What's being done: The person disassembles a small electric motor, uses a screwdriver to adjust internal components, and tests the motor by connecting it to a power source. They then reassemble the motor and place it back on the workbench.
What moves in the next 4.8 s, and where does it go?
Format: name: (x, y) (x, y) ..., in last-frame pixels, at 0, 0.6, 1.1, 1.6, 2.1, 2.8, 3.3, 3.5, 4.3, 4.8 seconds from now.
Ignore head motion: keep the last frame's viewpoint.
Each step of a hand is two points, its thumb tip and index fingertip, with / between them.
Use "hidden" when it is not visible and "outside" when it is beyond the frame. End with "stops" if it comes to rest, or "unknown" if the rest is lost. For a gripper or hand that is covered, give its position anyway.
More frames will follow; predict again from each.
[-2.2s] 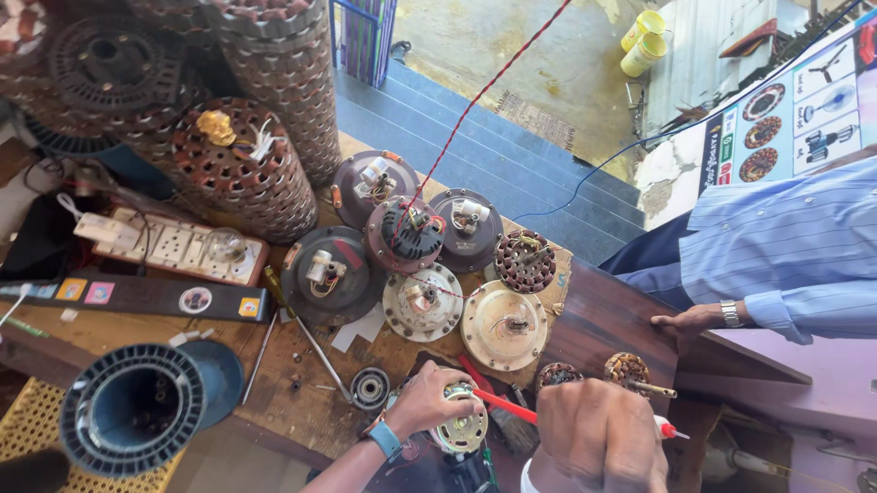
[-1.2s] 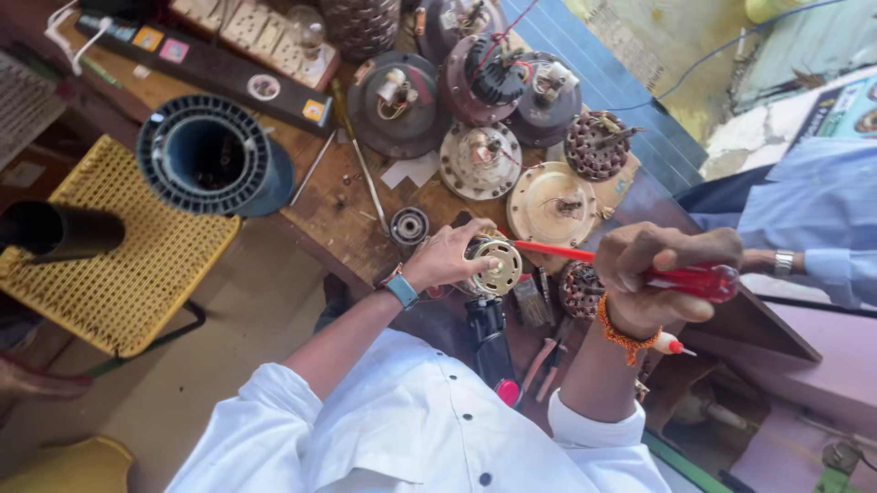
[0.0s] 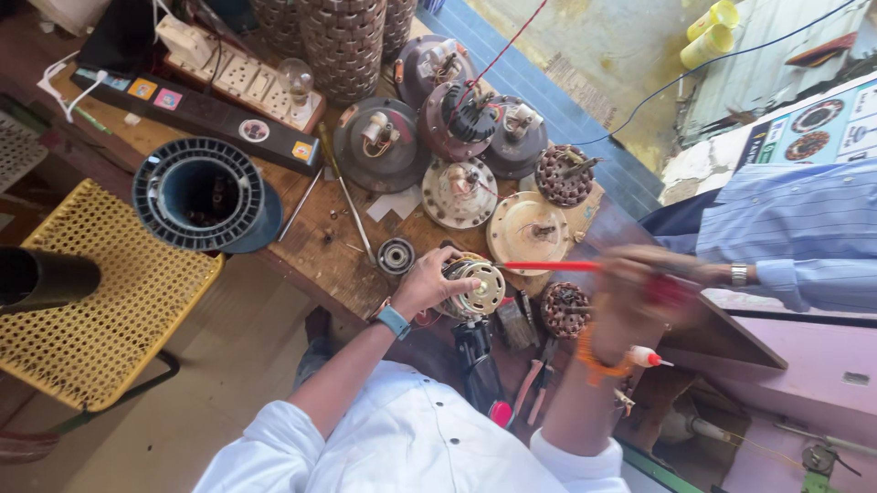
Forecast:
red screwdriver: (596, 270) (600, 319) (618, 319) (613, 324) (604, 348) (649, 339) (595, 300) (589, 302) (572, 297) (519, 309)
left hand: (477, 286)/(460, 260) (521, 306)/(540, 268) (507, 323)/(515, 318) (509, 331)/(516, 324) (498, 351)/(502, 376) (558, 379)/(569, 335) (456, 290)/(452, 260) (452, 284)/(451, 267) (452, 283)/(449, 270) (490, 306)/(457, 260)
right hand: (710, 293)/(705, 273) (661, 338)/(680, 305) (798, 329)/(753, 304) (770, 337)/(735, 307) (747, 359)/(716, 324) (740, 335)/(686, 339) (672, 305)/(707, 294) (653, 298)/(688, 280) (646, 295)/(672, 281) (649, 368)/(611, 342)

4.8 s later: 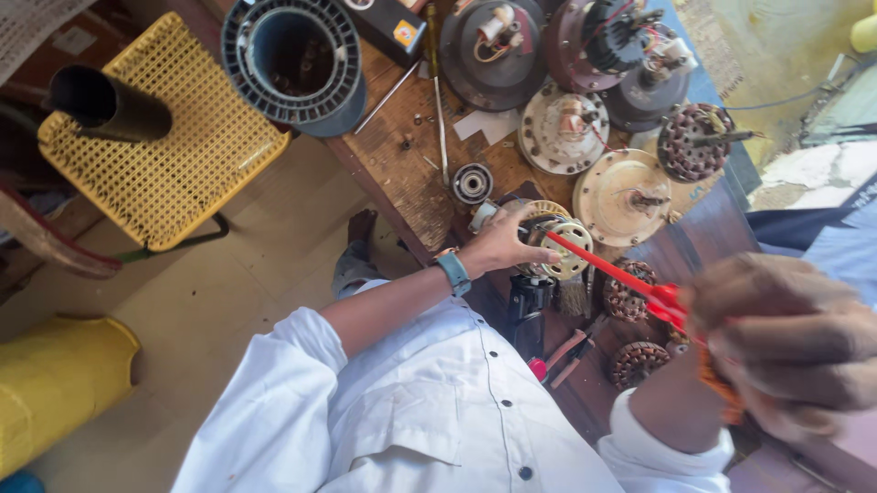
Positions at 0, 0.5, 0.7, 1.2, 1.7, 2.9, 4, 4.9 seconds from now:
red screwdriver: (644, 289) (650, 271) (643, 268) (645, 254) (806, 284) (650, 358) (648, 325) (648, 325)
small metal fan motor with wires: (558, 248) (557, 263) (559, 271) (555, 262) (533, 245) (530, 237) (549, 243) (545, 262)
black fan stand with pink knobs: (529, 333) (529, 333) (529, 333) (529, 333) (529, 333) (517, 368) (516, 345) (513, 371)
left hand: (557, 262)/(533, 203) (557, 266)/(525, 222) (556, 272)/(525, 227) (554, 264)/(528, 221) (540, 253)/(522, 211) (531, 246)/(514, 204) (515, 259)/(585, 212) (599, 270)/(563, 234)
right hand: (819, 417)/(756, 364) (823, 351)/(773, 331) (807, 340)/(753, 331) (829, 387)/(755, 351) (625, 329)/(625, 303) (645, 421)/(641, 431) (502, 321)/(553, 284) (517, 351)/(544, 308)

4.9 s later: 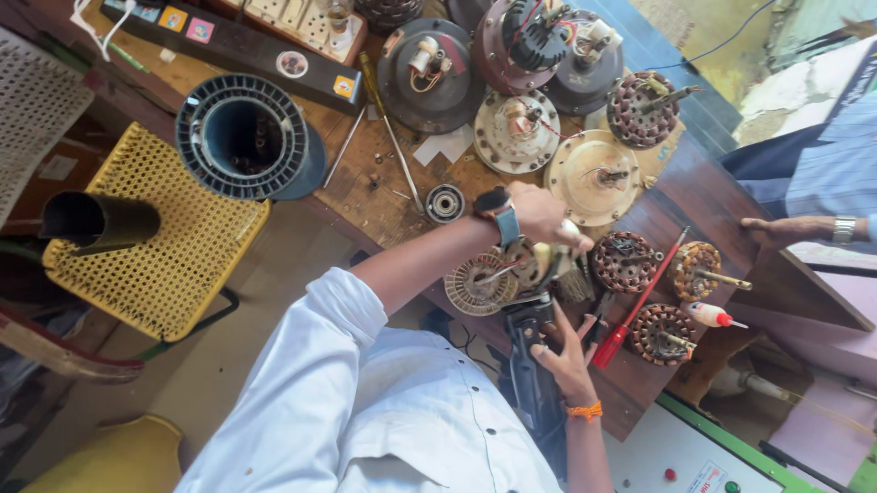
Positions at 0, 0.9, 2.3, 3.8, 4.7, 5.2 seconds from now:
small metal fan motor with wires: (537, 257) (555, 251) (521, 250) (537, 251) (537, 256) (527, 257)
black fan stand with pink knobs: (536, 370) (564, 382) (584, 333) (590, 347) (590, 347) (585, 357)
beige slotted plastic motor cover: (481, 281) (398, 221) (400, 246) stops
left hand: (588, 253)/(547, 227) (364, 232)/(375, 228) (509, 281)/(533, 220) (538, 278)/(558, 215) (538, 277)/(552, 234) (520, 289)/(517, 218)
right hand: (533, 350)/(550, 301) (580, 350)/(546, 314) (549, 307)/(553, 263) (547, 263)/(562, 265) (550, 261)/(570, 269) (558, 358)/(580, 304)

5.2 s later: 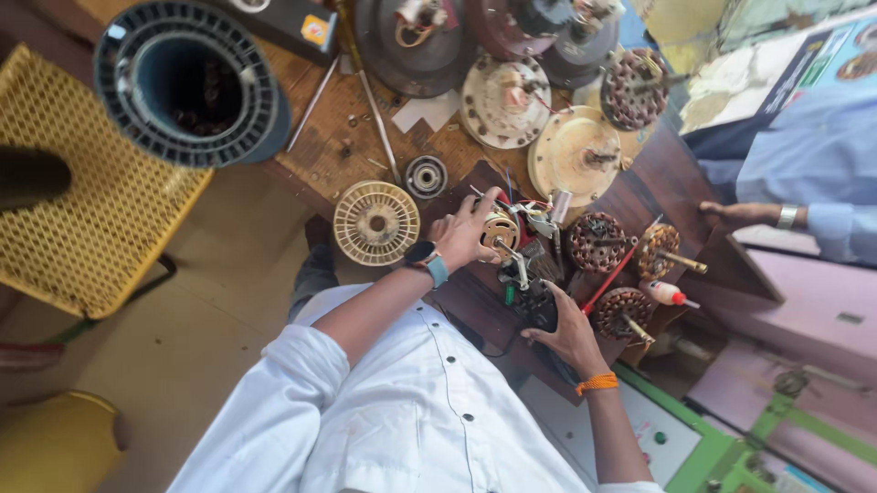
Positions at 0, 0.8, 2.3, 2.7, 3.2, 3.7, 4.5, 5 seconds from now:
small metal fan motor with wires: (502, 234) (486, 243) (493, 236) stops
black fan stand with pink knobs: (554, 336) (557, 364) (540, 347) stops
left hand: (493, 266)/(494, 192) (459, 237)/(480, 229) (431, 83)/(444, 82) (451, 86)/(436, 71) (418, 75)/(424, 64) (357, 148)/(338, 105) (401, 340)/(403, 333) (449, 357)/(450, 333)
right hand: (525, 334)/(550, 282) (496, 343)/(518, 302) (490, 329)/(514, 290) (494, 327)/(517, 286) (495, 327)/(520, 289) (494, 333)/(518, 294) (493, 379)/(514, 363) (501, 449)/(505, 439)

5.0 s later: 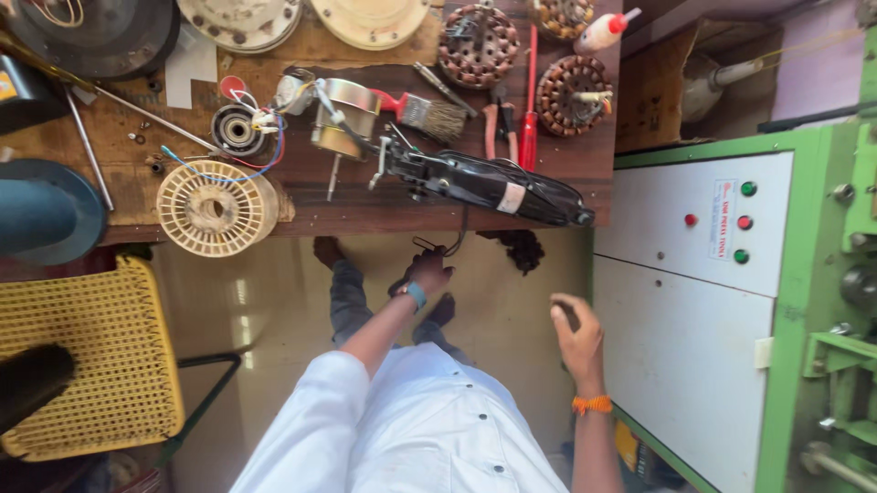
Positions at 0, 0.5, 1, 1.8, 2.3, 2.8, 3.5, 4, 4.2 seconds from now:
black power cord with plug: (445, 246) (489, 253) (524, 154) (491, 282) (462, 260) (469, 320) (394, 363) outside (161, 474)
left hand: (461, 267)/(450, 245) (466, 242)/(472, 221) (464, 216)/(477, 158) (458, 206)/(471, 170) (441, 296)/(436, 314) (453, 328)/(449, 328) (143, 394)/(129, 402) outside outside
right hand: (557, 311)/(557, 300) (525, 160)/(522, 150) (559, 165)/(545, 156) (505, 276)/(489, 293) (510, 248)/(489, 260) (498, 299)/(481, 304) (578, 279)/(553, 270) (488, 245)/(469, 243) (472, 262)/(464, 259)

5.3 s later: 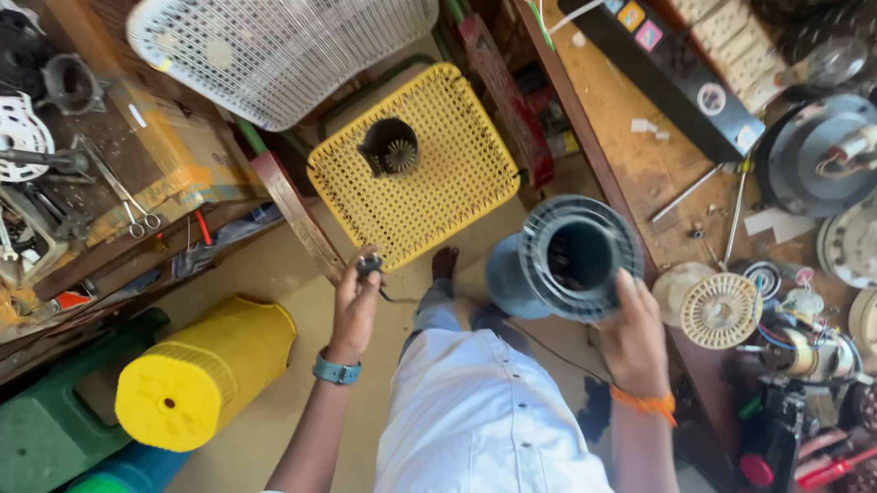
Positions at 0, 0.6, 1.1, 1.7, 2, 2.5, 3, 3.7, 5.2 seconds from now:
black fan stand with pink knobs: (770, 441) (770, 441) (770, 441) (770, 441) (770, 441) (770, 441) (770, 441) (737, 452) (731, 434)
beige slotted plastic motor cover: (715, 308) (715, 308) (715, 308) (715, 308) (715, 308) (715, 308) (715, 308) (715, 308) (702, 296)
blue flanged plastic tube: (566, 262) (467, 168) (475, 173) stops
black power cord with plug: (373, 271) (310, 271) (762, 63) (612, 129) (597, 98) (574, 97) stops
left hand: (380, 273)/(377, 246) (326, 277)/(312, 251) (713, 63)/(727, 32) outside outside (675, 14)/(670, 15) (722, 30)/(718, 17) (548, 365)/(545, 357) (660, 273)/(652, 266)
right hand: (620, 270)/(599, 261) (470, 171)/(474, 163) (615, 387)/(610, 377) (568, 403)/(563, 392) (569, 396)/(564, 385) (590, 373)/(584, 363) (564, 490)/(562, 481) outside (704, 490)/outside

